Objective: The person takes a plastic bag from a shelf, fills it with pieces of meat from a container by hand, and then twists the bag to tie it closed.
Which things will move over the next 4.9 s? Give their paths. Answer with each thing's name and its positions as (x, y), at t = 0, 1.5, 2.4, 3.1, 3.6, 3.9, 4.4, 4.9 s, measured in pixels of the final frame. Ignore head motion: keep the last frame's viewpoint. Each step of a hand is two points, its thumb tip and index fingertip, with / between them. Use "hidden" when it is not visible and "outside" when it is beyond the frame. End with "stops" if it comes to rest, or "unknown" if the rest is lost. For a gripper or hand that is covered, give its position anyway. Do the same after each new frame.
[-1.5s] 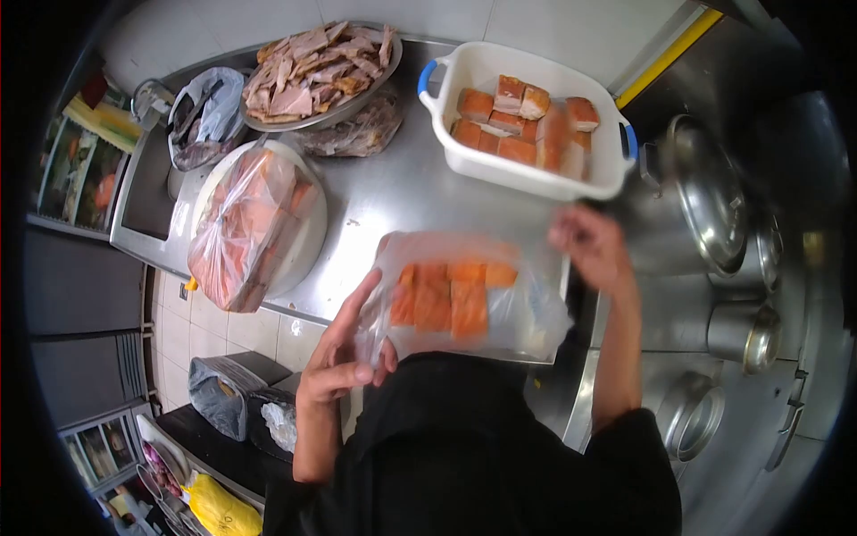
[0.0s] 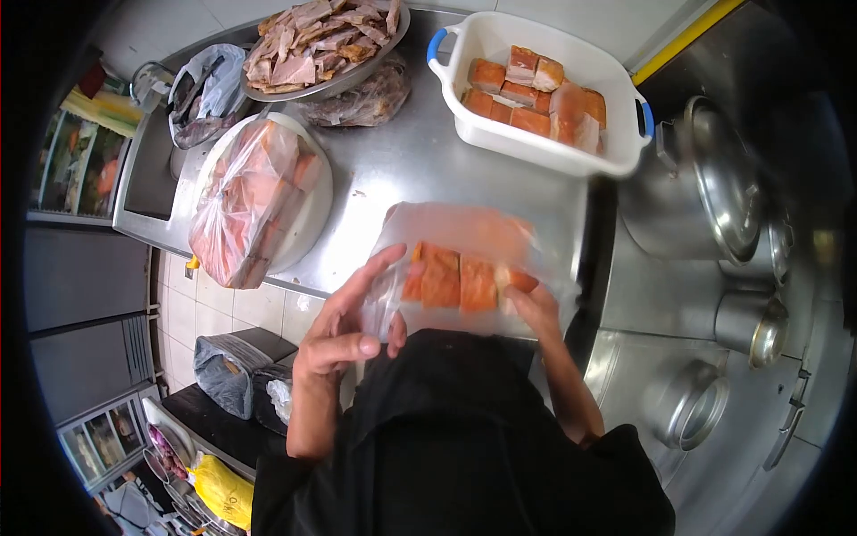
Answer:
clear plastic bag: (462, 272) (482, 274) (469, 256) (484, 265) (489, 267) (496, 266) (481, 259) (490, 245)
left hand: (376, 355)/(398, 250) (386, 276)/(358, 222) (515, 278)/(519, 240) (381, 281)/(349, 249) (357, 253)/(380, 223) (405, 306)/(411, 242) (417, 324)/(418, 248) (403, 328)/(413, 251)
right hand: (503, 290)/(512, 271) (583, 308)/(574, 280) (588, 265)/(568, 244) (593, 277)/(572, 241) (653, 284)/(627, 224) (608, 296)/(610, 262) (425, 280)/(415, 227) (566, 246)/(583, 246)

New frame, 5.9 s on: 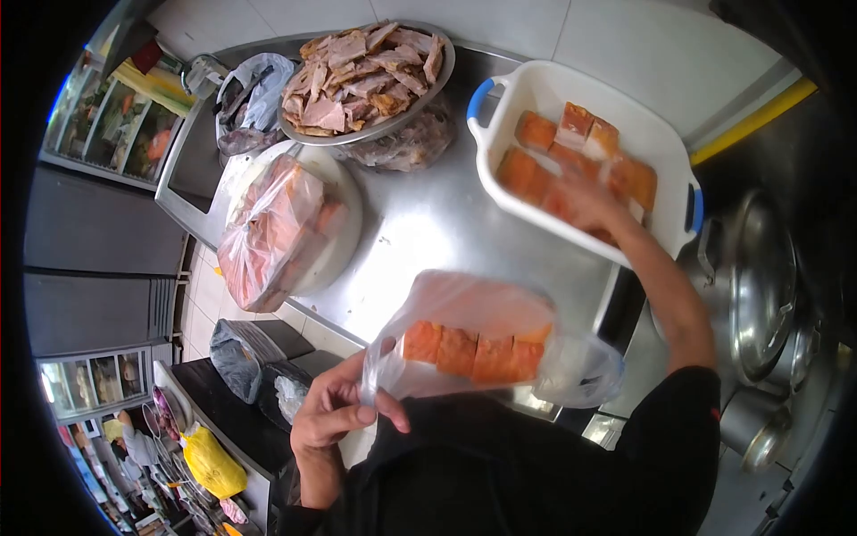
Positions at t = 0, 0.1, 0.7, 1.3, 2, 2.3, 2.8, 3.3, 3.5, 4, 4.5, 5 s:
clear plastic bag: (479, 338) (479, 342) (471, 354) (425, 360) (440, 341) (459, 330) (445, 297) (438, 292) (421, 301) (422, 347) (432, 371) (469, 348)
thick pork belly block: (562, 201) (562, 201) (561, 191) (520, 342) (431, 337) (447, 337) (447, 337) (447, 337) (447, 337) hidden hidden hidden
pair of pork belly chunks: (588, 133) (588, 133) (588, 133) (588, 133) (588, 133) (581, 134) (570, 131) (557, 131) (578, 133) (470, 359) (476, 310) (495, 312)
left hand: (373, 419)/(388, 344) (374, 417)/(392, 343) (362, 415)/(382, 355) (336, 388)/(387, 339) (330, 405)/(387, 340) (336, 414)/(393, 345) (325, 383)/(391, 329) (327, 376)/(389, 321) (327, 377)/(385, 320) (347, 401)/(406, 338) (355, 434)/(401, 359) (346, 425)/(402, 352)
right hand: (568, 224)/(550, 190) (565, 223)/(549, 187) (560, 212)/(551, 166) (535, 403)/(481, 285) (416, 356)/(409, 321) (558, 118)/(604, 114) (554, 132)/(592, 111) (544, 135)/(564, 115) (581, 128)/(577, 117) (487, 374)/(458, 331) (458, 305)/(488, 291) (550, 227)/(550, 219)

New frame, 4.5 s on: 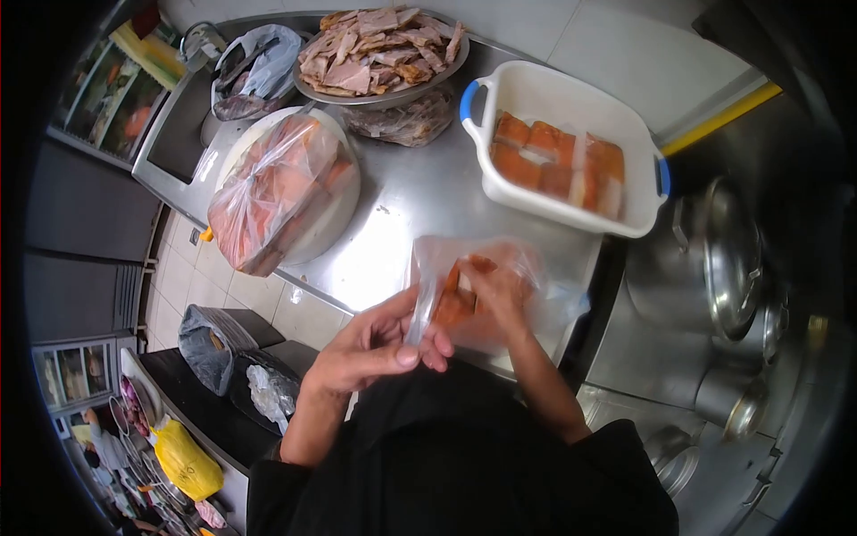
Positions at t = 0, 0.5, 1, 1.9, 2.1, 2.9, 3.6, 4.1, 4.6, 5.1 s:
clear plastic bag: (482, 288) (511, 269) (500, 246) (509, 287) (501, 299) (501, 298) (507, 290) (512, 295) stops
pair of pork belly chunks: (475, 275) (494, 277) stops
narrow pork belly chunk: (592, 157) (592, 157) (575, 148) (538, 279) (554, 281) (547, 289) stops
left hand: (411, 357)/(438, 290) (403, 345)/(441, 281) (406, 347)/(443, 280) (408, 368)/(448, 304) (417, 370)/(455, 312) (450, 345)/(443, 272) (543, 335)/(559, 277) (540, 314)/(555, 253) (519, 300)/(545, 257) (523, 298)/(544, 264)
right hand: (462, 265)/(487, 256) (562, 181)/(560, 177) (566, 152)/(588, 147) (538, 272)/(553, 265) (538, 280)/(563, 274) (599, 294)/(604, 298) (622, 305)/(612, 294) (620, 315)/(607, 304) stops

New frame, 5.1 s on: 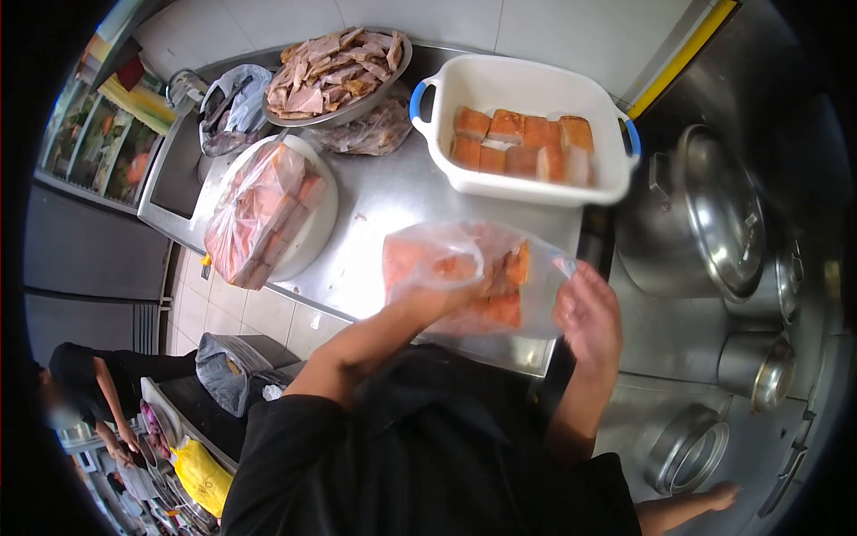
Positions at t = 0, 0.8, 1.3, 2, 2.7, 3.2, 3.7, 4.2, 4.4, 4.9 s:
clear plastic bag: (469, 277) (455, 271) (461, 260) (431, 226) (407, 248) (434, 264) (457, 247) (453, 227) (446, 225) (417, 219)
oblong pork belly block: (465, 151) (465, 151) (465, 151) (461, 153) (425, 290) (416, 316) (410, 308) stops
small pale pork slice: (550, 162) (550, 162) (550, 162) (550, 162) (550, 162) (550, 162) (550, 162) (533, 155) (536, 148) (540, 135)
left hand: (497, 281)/(509, 243) (342, 270)/(307, 238) (348, 290)/(354, 283) (331, 312)/(366, 251) (301, 307)/(375, 263) (312, 325)/(390, 286) (306, 317)/(382, 273) (307, 299)/(384, 263) (303, 299)/(376, 261) (292, 299)/(373, 264)
right hand: (578, 273)/(564, 261) (573, 284)/(558, 266) (585, 217)/(589, 210) (462, 166)/(458, 135) (444, 300)/(425, 262) (412, 336)/(401, 297) (536, 160)/(550, 135) (515, 133)/(528, 125) (507, 120)/(517, 112) (466, 122)/(471, 105)

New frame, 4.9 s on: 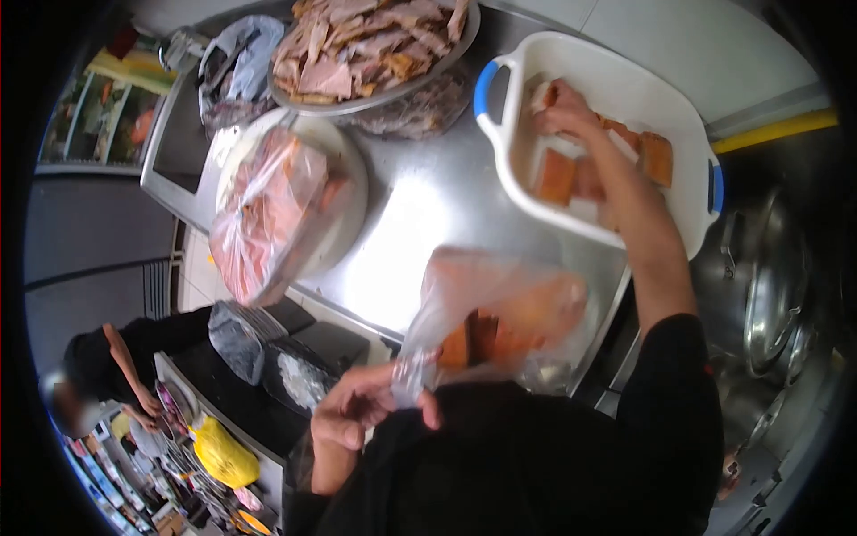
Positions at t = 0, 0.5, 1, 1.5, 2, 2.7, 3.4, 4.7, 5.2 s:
clear plastic bag: (495, 319) (484, 367) (501, 398) (524, 378) (538, 347) (508, 388) (541, 403) (541, 365) (533, 392)
square pork belly chunk: (546, 99) (488, 350) (484, 342) stops
rectangular pork belly block: (633, 214) (633, 214) (633, 214) (633, 214) (612, 188) (566, 333) (527, 343) (521, 347) (521, 347)
fatty pork belly block: hidden hidden (657, 223) (657, 223) (657, 223) (657, 223) (657, 223) (632, 208) (557, 373)
left hand: (350, 446)/(431, 357) (347, 455)/(446, 365) (357, 474)/(449, 374) (363, 477)/(445, 370) (386, 469)/(452, 358) (367, 473)/(444, 366) (401, 490)/(468, 389) (390, 469)/(440, 363) (389, 478)/(453, 375)
right hand: (538, 119)/(545, 94) (485, 393)/(482, 318) (480, 354)/(481, 321) (524, 348)/(532, 315) (590, 196)/(621, 170) (599, 327)/(570, 311) (514, 351)/(556, 331) (624, 196)/(639, 188) (548, 385)/(568, 310)

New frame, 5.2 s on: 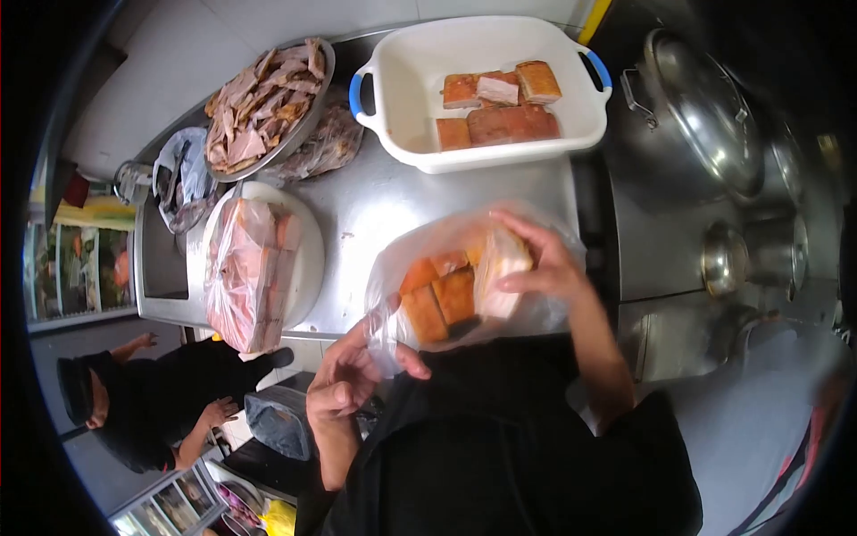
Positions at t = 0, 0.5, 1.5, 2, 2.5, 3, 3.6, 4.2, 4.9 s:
clear plastic bag: (462, 279) (463, 285) (443, 288) (464, 284) (490, 276) (484, 268) (474, 264) (476, 278) (466, 284)
fatty pork belly block: (502, 271) (527, 275) (517, 279) (534, 279) (534, 279) (534, 279) (534, 279) (534, 279) hidden
left hand: (345, 397)/(395, 302) (358, 406)/(411, 313) (364, 402)/(410, 301) (339, 371)/(382, 284) (480, 329)/(454, 287) (541, 287)/(537, 237) (517, 305)/(513, 255) (406, 299)/(419, 300) (369, 231)/(379, 250)
right hand: (503, 287)/(490, 218) (521, 298)/(536, 231) (521, 301)/(542, 229) (553, 277)/(577, 240) (593, 264)/(592, 283) (595, 233)/(582, 252) (576, 221)/(557, 226) (580, 223)/(563, 230) (509, 326)/(529, 338)

